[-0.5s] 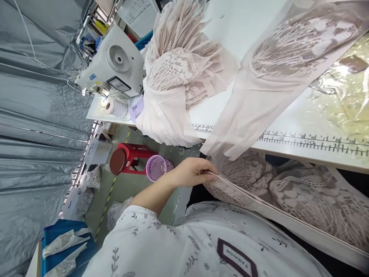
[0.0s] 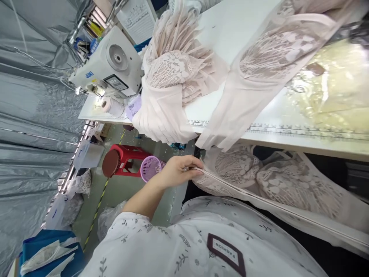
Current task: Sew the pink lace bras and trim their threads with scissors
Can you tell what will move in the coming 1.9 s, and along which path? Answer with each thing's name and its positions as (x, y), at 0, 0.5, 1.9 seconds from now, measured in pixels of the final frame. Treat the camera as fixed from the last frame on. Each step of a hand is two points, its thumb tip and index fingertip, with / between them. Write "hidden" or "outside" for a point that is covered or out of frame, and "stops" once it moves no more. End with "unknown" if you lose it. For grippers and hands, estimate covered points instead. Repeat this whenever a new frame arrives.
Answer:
pink lace bra: (265, 206) (216, 200) (334, 203)
left hand: (202, 174)/(201, 170) (173, 167)/(172, 167) (356, 192)/(324, 192)

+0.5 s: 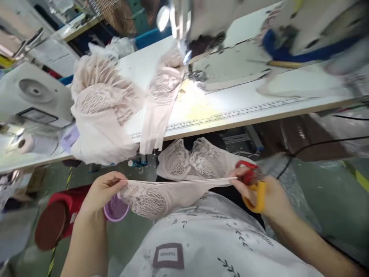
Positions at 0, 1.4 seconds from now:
pink lace bra: (170, 195) (219, 161)
left hand: (128, 181)/(128, 183) (218, 150)/(210, 156)

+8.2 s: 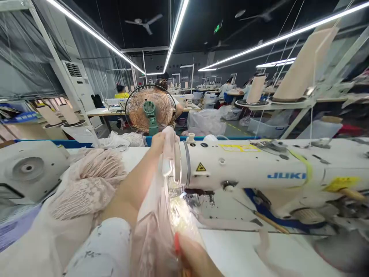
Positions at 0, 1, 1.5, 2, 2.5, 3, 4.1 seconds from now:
scissors with red and yellow handles: (180, 252) hidden outside outside outside outside outside
pink lace bra: (153, 246) hidden outside outside outside outside outside
pink lace bra: (173, 179) (174, 212) stops

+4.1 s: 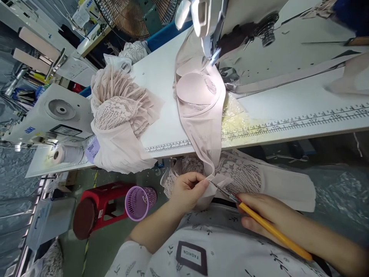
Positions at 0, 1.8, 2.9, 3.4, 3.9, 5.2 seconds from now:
scissors with red and yellow handles: (251, 213) (240, 202) (234, 196) hidden hidden (276, 200)
pink lace bra: (209, 192) (218, 202) (213, 202) (208, 202) (224, 202) (226, 202)
left hand: (210, 180)/(206, 188) (212, 196)/(212, 195) (203, 191)/(202, 193) (182, 184)/(180, 180) (213, 182)/(205, 170) (229, 180)/(220, 184)
right hand: (234, 218)/(252, 218) (242, 195)/(237, 197) (227, 196)/(238, 199) unknown

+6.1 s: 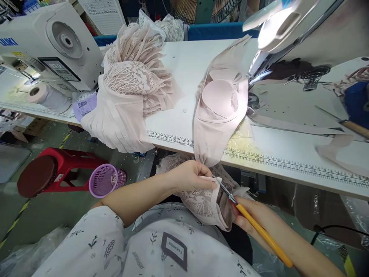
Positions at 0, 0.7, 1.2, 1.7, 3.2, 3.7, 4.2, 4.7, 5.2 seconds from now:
scissors with red and yellow handles: (243, 211) (240, 207) hidden hidden hidden (256, 223) (244, 224) (244, 216) (247, 212)
pink lace bra: (206, 205) (207, 206) (200, 194) (187, 200) (173, 195) (173, 190) (182, 195) (223, 204) (229, 206)
left hand: (220, 188)/(208, 186) (220, 188)/(209, 187) (202, 179)/(192, 176) (183, 174)/(177, 174) (146, 170)/(141, 169) (146, 166)/(138, 163) (153, 161)/(146, 164) (217, 206)/(221, 203) (240, 205)/(223, 204)
right hand: (234, 217)/(241, 221) (227, 205)/(239, 217) unknown

